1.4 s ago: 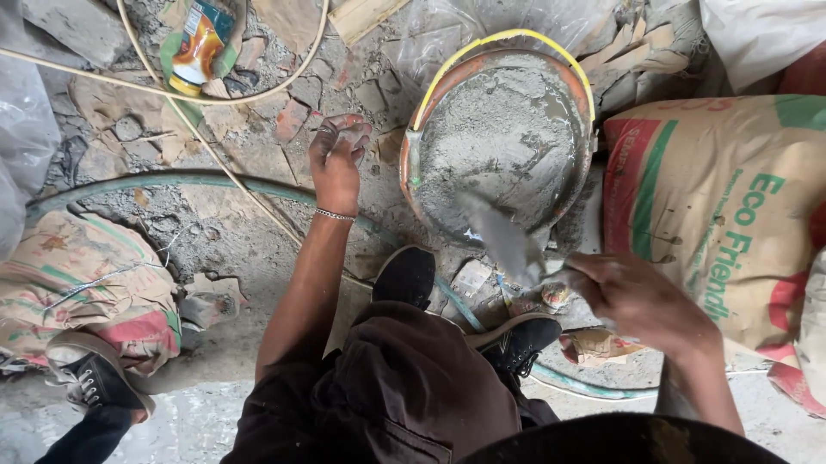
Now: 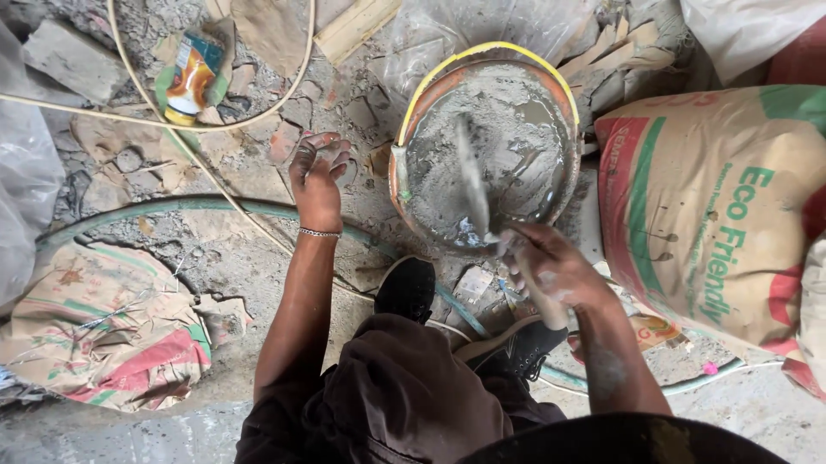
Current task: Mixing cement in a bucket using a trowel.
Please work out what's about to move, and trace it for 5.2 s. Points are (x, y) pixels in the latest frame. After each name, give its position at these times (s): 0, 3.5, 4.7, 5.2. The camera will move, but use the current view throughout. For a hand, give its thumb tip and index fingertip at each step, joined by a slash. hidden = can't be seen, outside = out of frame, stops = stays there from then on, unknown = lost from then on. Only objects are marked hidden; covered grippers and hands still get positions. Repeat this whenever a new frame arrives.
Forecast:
metal trowel with wooden handle: (480, 206) hidden (500, 176) (492, 181)
left hand: (327, 159)/(335, 140) (246, 216)/(239, 201) (228, 285)/(215, 269) (230, 278)/(217, 266)

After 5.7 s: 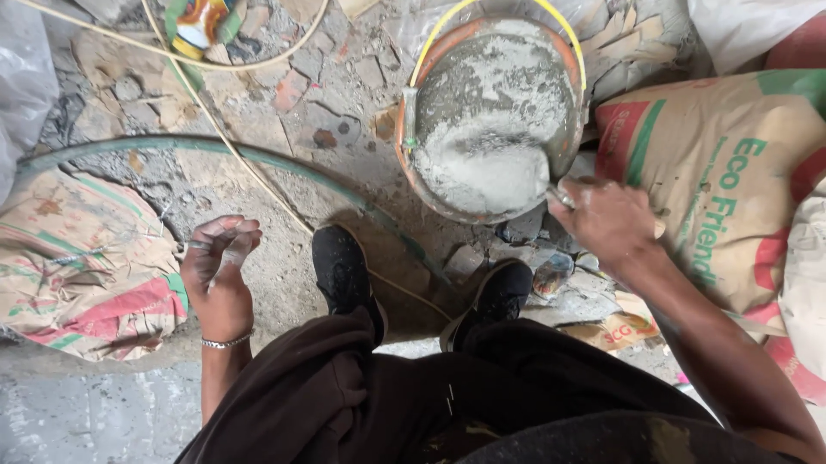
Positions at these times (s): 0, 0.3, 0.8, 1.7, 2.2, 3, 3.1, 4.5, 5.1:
metal trowel with wooden handle: (519, 178) (514, 184) (521, 183) (529, 179) (520, 189) (520, 199) (540, 190) (487, 237) (476, 244)
left hand: (244, 234)/(236, 224) (248, 236)/(242, 224) (250, 233)/(243, 218) (252, 220)/(250, 204) (253, 221)/(251, 206) (256, 223)/(252, 208) (256, 222)/(253, 207) (257, 239)/(252, 224) (262, 241)/(255, 226)
right hand: (553, 202)/(570, 189) (545, 206)/(563, 197) (540, 226)/(544, 225) (533, 217)/(527, 230) (527, 229)/(515, 235) (530, 238)/(531, 251) (535, 236)/(529, 247) (508, 273)/(510, 273) (507, 284)/(505, 291)

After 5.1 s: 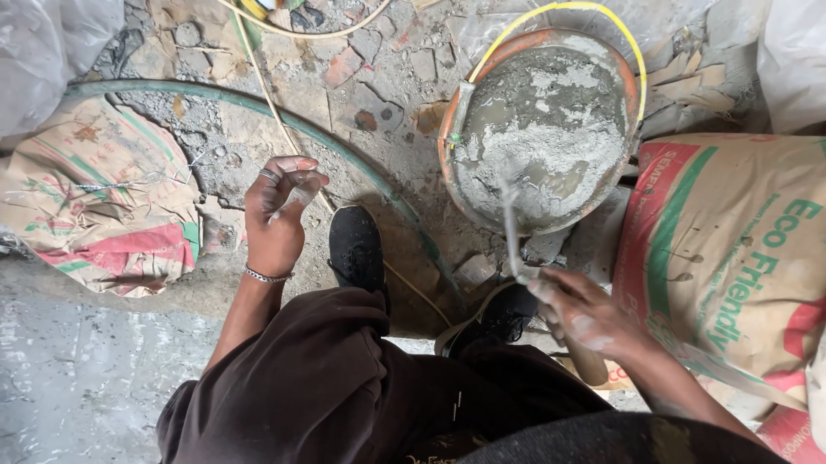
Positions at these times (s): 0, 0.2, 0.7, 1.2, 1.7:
metal trowel with wooden handle: (511, 242) (554, 232) (542, 278) (571, 207) (650, 219)
right hand: (536, 286)/(529, 296) (564, 280)/(573, 290) (584, 322)/(590, 317) (597, 285)/(610, 248) (626, 284)/(645, 269)

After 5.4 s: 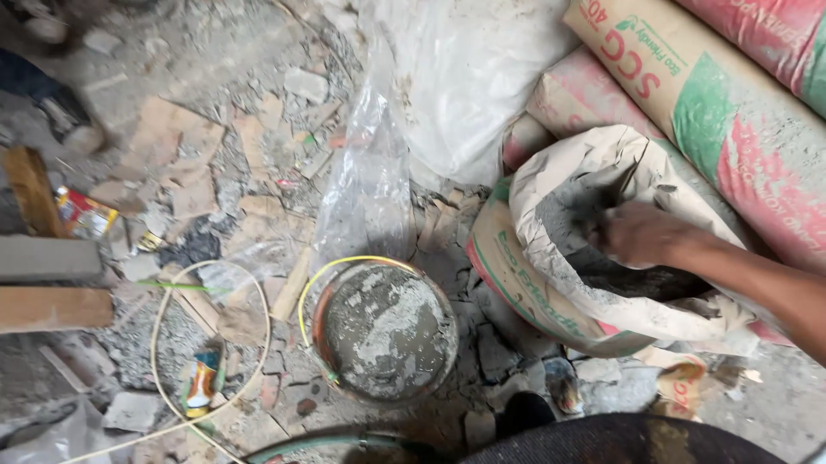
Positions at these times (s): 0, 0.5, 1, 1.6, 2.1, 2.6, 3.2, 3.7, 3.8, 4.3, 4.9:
metal trowel with wooden handle: (587, 217) (627, 230) (494, 253) (425, 320) (423, 326) (399, 354) (654, 186) (518, 250) (459, 244) (478, 311) (486, 368)
right hand: (606, 243)/(621, 244) (685, 264)/(705, 266) (589, 259)/(599, 256) (462, 342)/(469, 316) (457, 341)/(467, 318) (431, 361)/(438, 336) (735, 269)/(729, 267) (516, 310)/(529, 298) (512, 301)/(524, 290) (503, 327)/(526, 318) (521, 390)/(534, 375)

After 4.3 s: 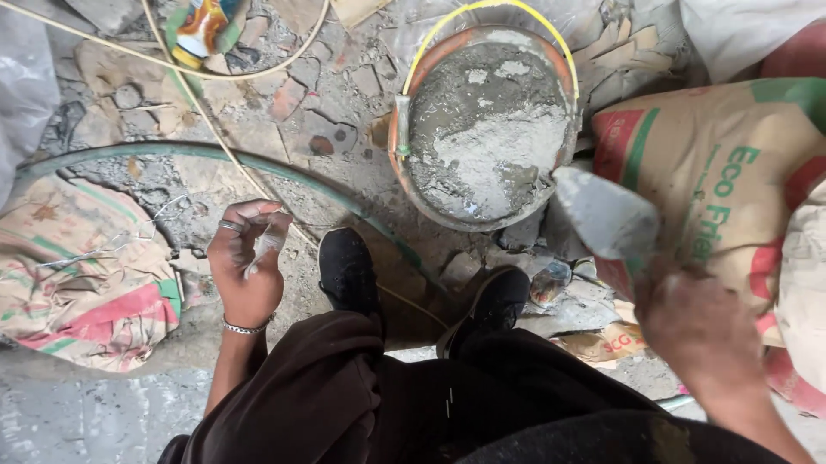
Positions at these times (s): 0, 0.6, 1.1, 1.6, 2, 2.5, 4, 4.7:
metal trowel with wooden handle: (617, 224) (555, 273) (585, 223) (600, 222) (629, 144) (595, 133) (467, 200) (487, 187)
left hand: (280, 226)/(274, 211) (295, 210)/(290, 182) (302, 205)/(293, 180) (305, 215)/(296, 188) (313, 218)/(306, 189) (318, 217)/(310, 188) (324, 216)/(326, 191) (330, 211)/(324, 192)
right hand: (640, 270)/(662, 278) (589, 329)/(607, 324) (601, 311)/(616, 299) (645, 299)/(658, 261) (646, 239)/(675, 220) (622, 217)/(642, 198) (497, 273)/(504, 255) (536, 268)/(528, 224)

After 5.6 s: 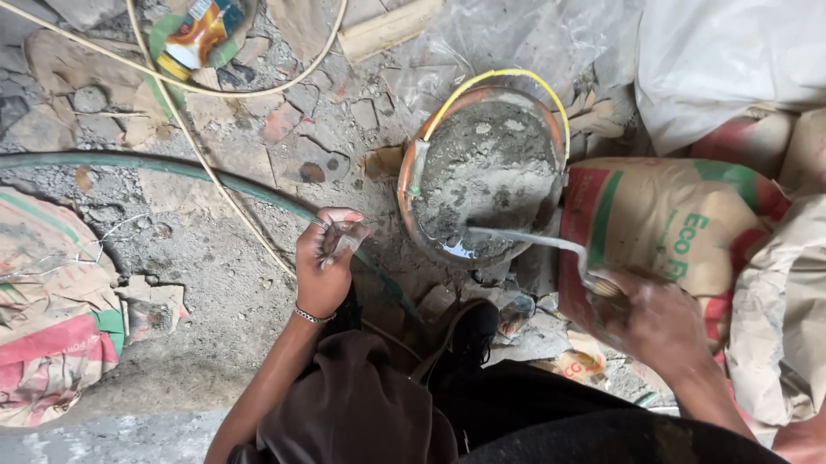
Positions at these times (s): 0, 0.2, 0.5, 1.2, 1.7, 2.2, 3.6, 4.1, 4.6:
metal trowel with wooden handle: (555, 242) (578, 216) (574, 245) (577, 214) (542, 225) (575, 235) (577, 239) (550, 264) (540, 256)
right hand: (602, 306)/(599, 263) (612, 290)/(610, 255) (610, 315)/(609, 281) (596, 285)/(603, 268) (575, 289)/(580, 265) (612, 292)/(610, 268) (603, 309)/(602, 297) (588, 330)/(586, 314) (570, 332)/(576, 306)

